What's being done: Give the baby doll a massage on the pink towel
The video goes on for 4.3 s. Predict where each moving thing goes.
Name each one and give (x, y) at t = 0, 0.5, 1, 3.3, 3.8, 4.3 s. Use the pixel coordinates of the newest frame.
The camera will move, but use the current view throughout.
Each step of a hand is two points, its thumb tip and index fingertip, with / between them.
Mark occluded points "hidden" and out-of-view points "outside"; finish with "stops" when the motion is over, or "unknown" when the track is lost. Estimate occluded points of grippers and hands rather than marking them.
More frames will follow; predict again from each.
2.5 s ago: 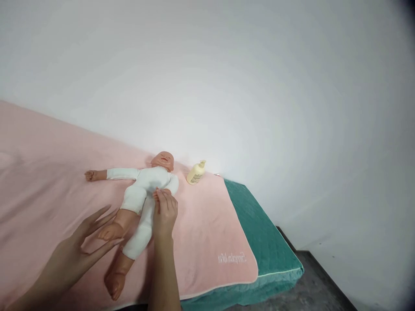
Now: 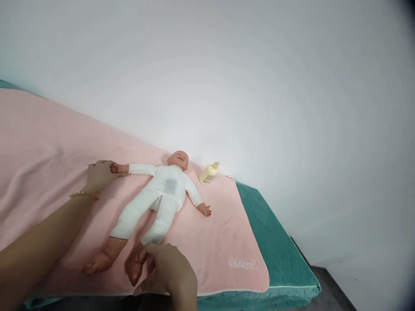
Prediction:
right hand: (138, 300)/(138, 266) (135, 299)/(128, 263) (183, 266)/(169, 243) (160, 275)/(148, 277) (192, 250)/(175, 243) (183, 222)/(167, 210)

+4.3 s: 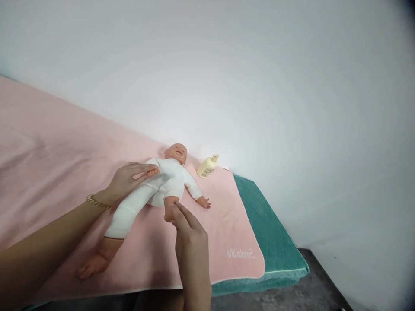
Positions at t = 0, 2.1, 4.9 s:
right hand: (185, 220)/(167, 207) (175, 258)/(168, 237) (182, 260)/(167, 244)

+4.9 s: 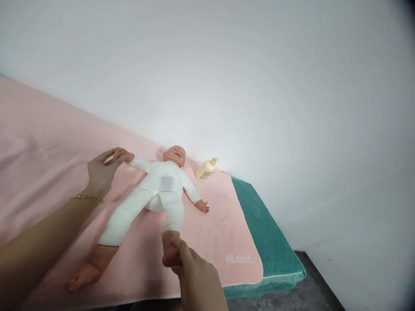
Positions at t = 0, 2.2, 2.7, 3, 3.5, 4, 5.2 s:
right hand: (180, 268)/(165, 251) (156, 280)/(137, 272) (151, 298)/(149, 263) (181, 256)/(173, 240) (182, 229)/(171, 215) (179, 222)/(174, 206) (154, 296)/(142, 262)

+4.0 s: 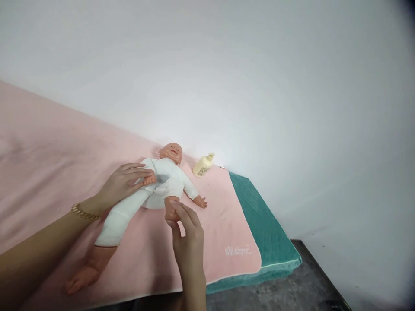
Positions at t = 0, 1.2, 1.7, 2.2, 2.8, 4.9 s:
right hand: (177, 219)/(171, 203) (155, 293)/(141, 261) (158, 288)/(142, 262) (168, 262)/(163, 234) (166, 226)/(165, 203) (175, 254)/(164, 248)

